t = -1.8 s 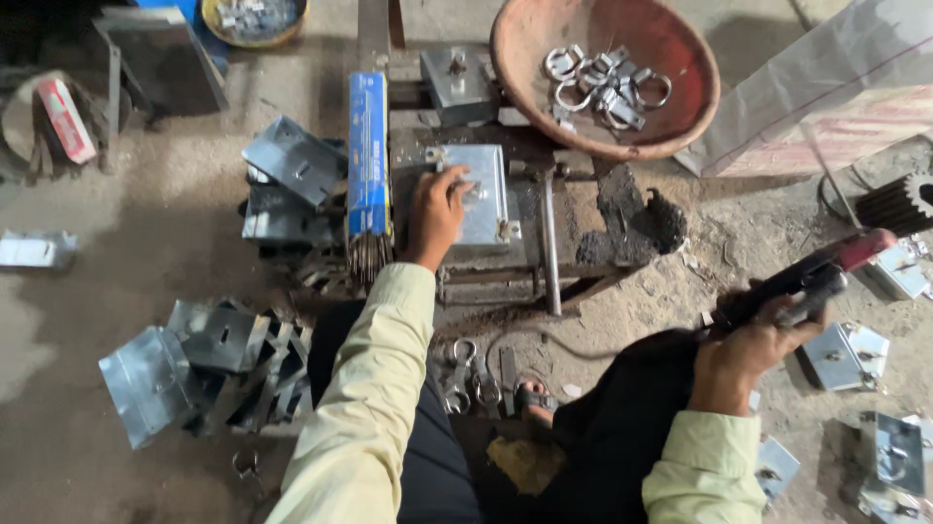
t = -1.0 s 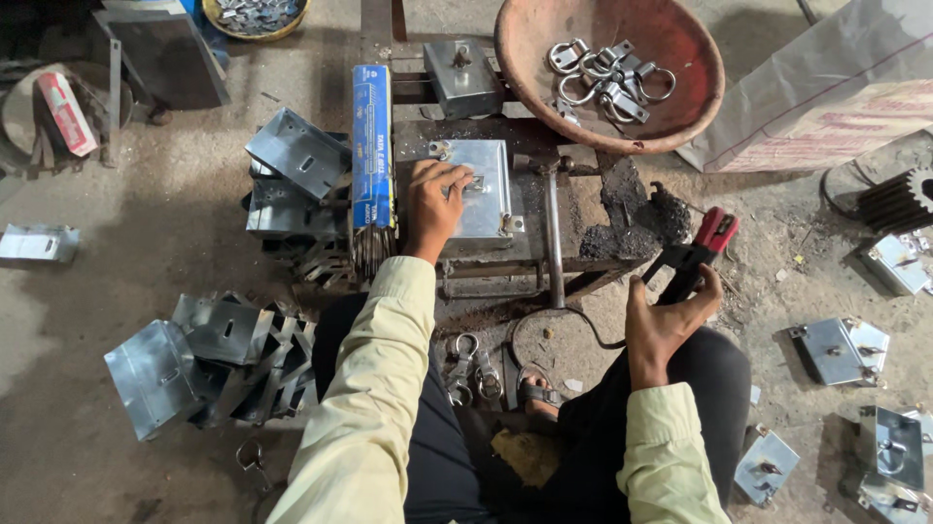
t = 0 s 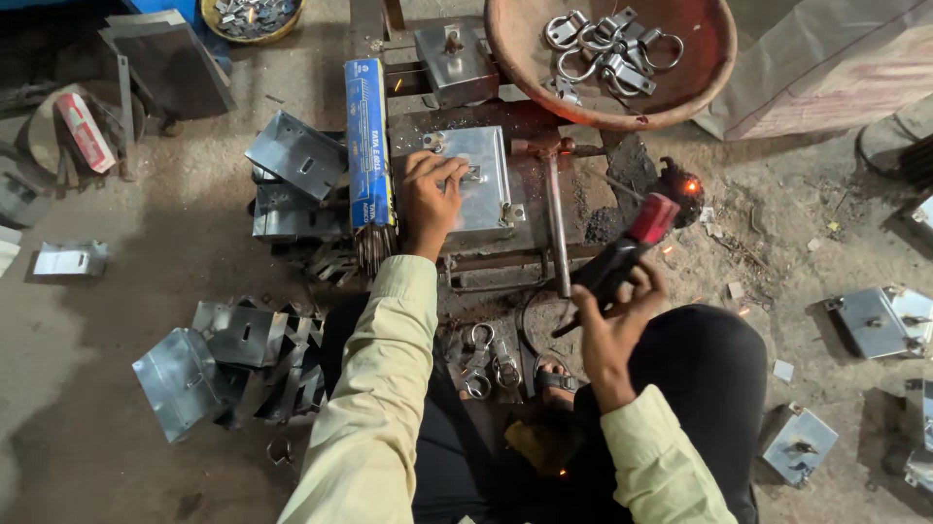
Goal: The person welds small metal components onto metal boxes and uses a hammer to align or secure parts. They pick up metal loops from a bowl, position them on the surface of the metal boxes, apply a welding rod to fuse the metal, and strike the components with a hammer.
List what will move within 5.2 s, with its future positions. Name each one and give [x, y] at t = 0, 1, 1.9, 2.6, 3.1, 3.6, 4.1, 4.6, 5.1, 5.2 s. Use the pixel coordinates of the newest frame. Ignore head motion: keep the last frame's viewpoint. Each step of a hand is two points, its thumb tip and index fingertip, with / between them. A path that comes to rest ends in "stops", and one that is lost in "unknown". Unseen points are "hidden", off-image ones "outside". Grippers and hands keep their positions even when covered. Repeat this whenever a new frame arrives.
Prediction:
red and black welding electrode holder: [627, 250] [553, 255] [552, 249] [591, 241] [555, 246] [548, 246] [826, 316] hidden hidden hidden
left hand: [462, 169]/[461, 160] [458, 165]/[461, 158] [457, 168]/[463, 162] [456, 162]/[461, 157] [459, 163]/[461, 156] [457, 161]/[462, 152] [463, 172]/[465, 167] [513, 230]/[425, 208] [511, 239]/[427, 210] [511, 237]/[421, 221]
right hand: [575, 291]/[640, 260] [516, 297]/[567, 259] [526, 297]/[565, 254] [551, 276]/[607, 246] [519, 290]/[569, 250] [512, 286]/[561, 247] [863, 341]/[826, 309] [729, 389]/[719, 402] [770, 402]/[761, 407] [759, 389]/[755, 394]

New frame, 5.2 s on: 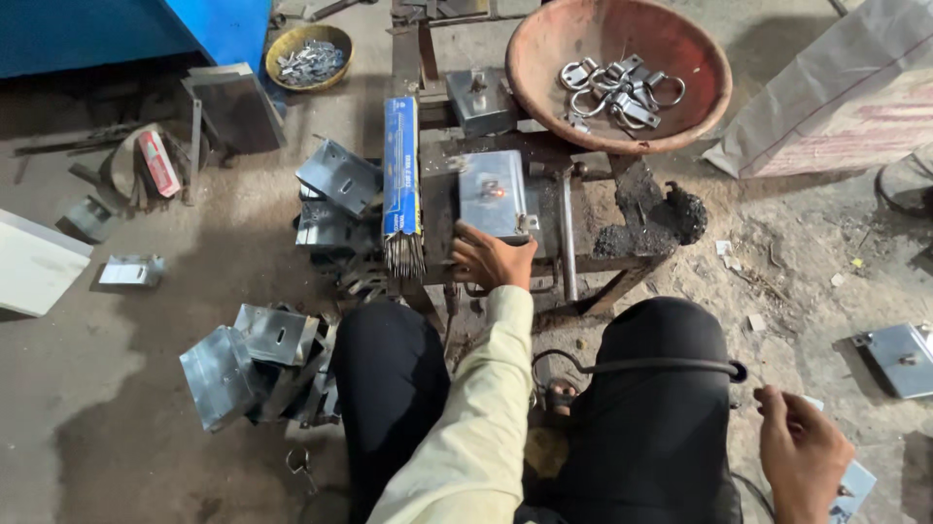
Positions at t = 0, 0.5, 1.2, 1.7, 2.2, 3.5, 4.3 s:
galvanized metal box with ring latch: [491, 192] [466, 204] [505, 225] [509, 240] [511, 247] [517, 212] [496, 204]
left hand: [534, 242]/[454, 224] [411, 245]/[466, 239] [442, 276]/[496, 257] [455, 278]/[514, 271] [462, 274]/[520, 286] [470, 256]/[460, 218] [456, 273]/[454, 262]
right hand: [767, 384]/[766, 392] [615, 376]/[617, 363] [478, 317]/[478, 273] [540, 224]/[566, 178] [532, 221]/[544, 188] [755, 368]/[743, 364] [678, 243]/[687, 221]

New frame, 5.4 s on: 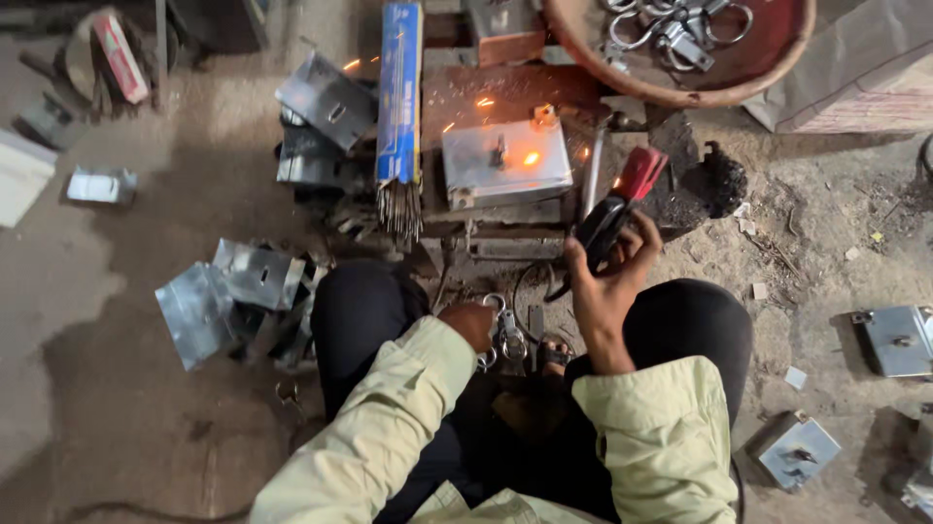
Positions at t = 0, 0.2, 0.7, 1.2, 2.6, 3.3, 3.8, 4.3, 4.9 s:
red and black welding electrode holder: [615, 208] [599, 215] [589, 220] [584, 222] [601, 215] [613, 229] [494, 252] [481, 240] [479, 235]
left hand: [486, 341]/[488, 327] [482, 336]/[484, 322] [485, 330]/[490, 318] [468, 322]/[467, 311] [437, 311]/[432, 277] [460, 306]/[452, 281] [475, 319]/[469, 294] [563, 374]/[565, 339] [563, 371]/[571, 343]
right hand: [573, 244]/[633, 215] [565, 253]/[616, 219] [559, 252]/[609, 220] [551, 253]/[602, 220] [580, 238]/[613, 209] [597, 269]/[631, 230] [519, 292]/[502, 264] [511, 284]/[493, 255] [506, 281]/[490, 251]

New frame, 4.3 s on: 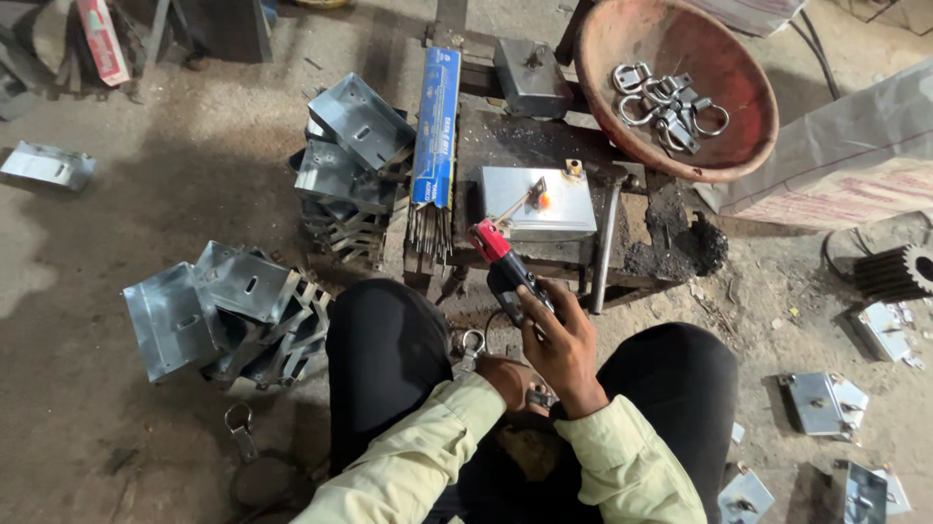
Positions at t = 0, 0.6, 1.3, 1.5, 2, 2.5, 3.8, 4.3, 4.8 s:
red and black welding electrode holder: [509, 272] [507, 268] [501, 258] [488, 263] [494, 273] [495, 270] [587, 280] hidden hidden
left hand: [542, 413]/[542, 380] [543, 410]/[549, 384] [543, 327]/[543, 301] [550, 343]/[552, 318] [566, 353]/[569, 331] [549, 365]/[552, 348] [535, 382]/[533, 379] [473, 225]/[473, 194] [472, 252]/[456, 172]
right hand: [529, 317]/[523, 287] [525, 313]/[519, 283] [516, 306]/[509, 274] [507, 306]/[501, 285] [511, 317]/[502, 290] [509, 311]/[500, 284] [606, 316]/[615, 296] [775, 400]/[756, 384] [764, 364]/[752, 369]

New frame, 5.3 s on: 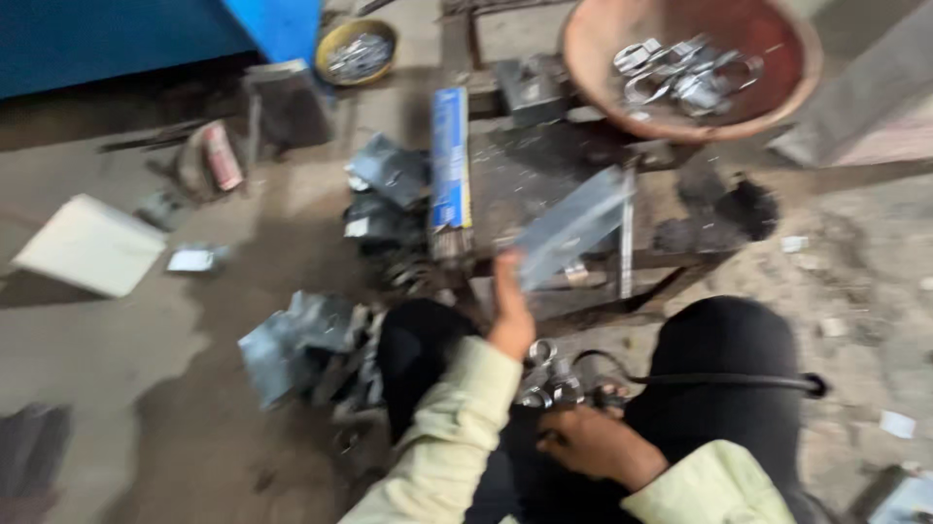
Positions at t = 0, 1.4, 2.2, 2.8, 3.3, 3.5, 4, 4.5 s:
galvanized metal box with ring latch: [571, 229] outside stops
slotted galvanized metal box: [271, 357] [280, 356] [510, 228] [523, 227] [518, 220] [525, 218] [521, 217] [509, 209]
left hand: [595, 268]/[549, 229] [245, 335]/[245, 340] [530, 250]/[520, 233] [551, 279]/[551, 251] [540, 270]/[534, 267] [542, 271]/[537, 273] [539, 263]/[542, 251] [482, 239]/[488, 231]
right hand: [541, 447]/[540, 435] [594, 394]/[586, 374] [544, 403]/[537, 397] outside [480, 489]/[461, 463] [506, 504]/[488, 480] [581, 311]/[579, 304] [563, 326]/[557, 313]

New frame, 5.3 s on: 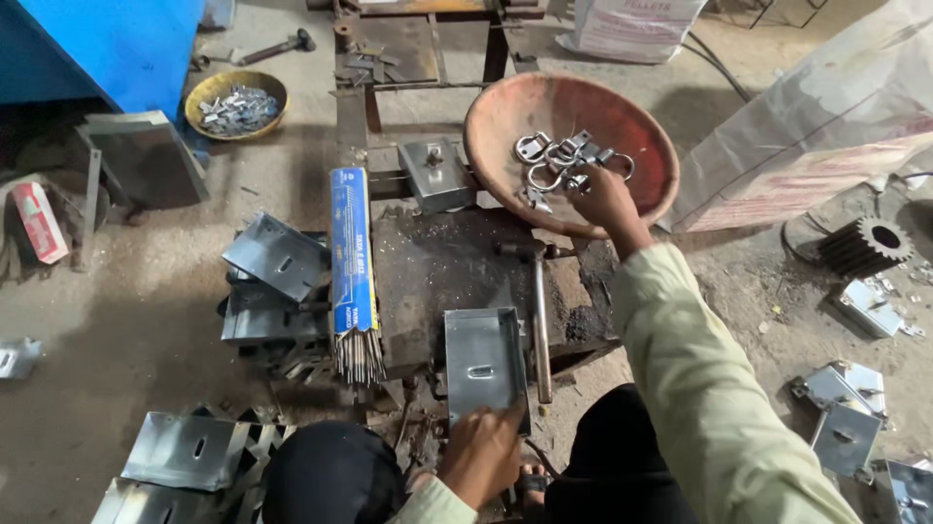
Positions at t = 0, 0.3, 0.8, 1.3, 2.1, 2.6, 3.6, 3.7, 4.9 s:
slotted galvanized metal box: [485, 367] [486, 354] [488, 342] [477, 346] [487, 347] [483, 343] [478, 331] [479, 328] [486, 333]
metal loop with hinge tab: [577, 183] [544, 195] [588, 267] [502, 345] [489, 343] [482, 345] stops
steel-handled hammer: [539, 317] [539, 317] [539, 317] [539, 317] [539, 317] [539, 317] [569, 355] [569, 372] [622, 383]
left hand: [508, 424]/[515, 407] [525, 425]/[524, 384] [530, 400]/[530, 374] [493, 418]/[501, 389] [492, 407]/[488, 390] [478, 392]/[485, 380] [494, 389]/[499, 377] [503, 395]/[503, 374] [503, 398]/[501, 364]
right hand: [567, 192]/[572, 175] [542, 210]/[534, 197] [591, 277]/[586, 250] [504, 357]/[497, 322] [495, 342]/[490, 320] [480, 343]/[480, 316] [577, 409]/[584, 365] [569, 415]/[573, 370] [594, 444]/[613, 423]

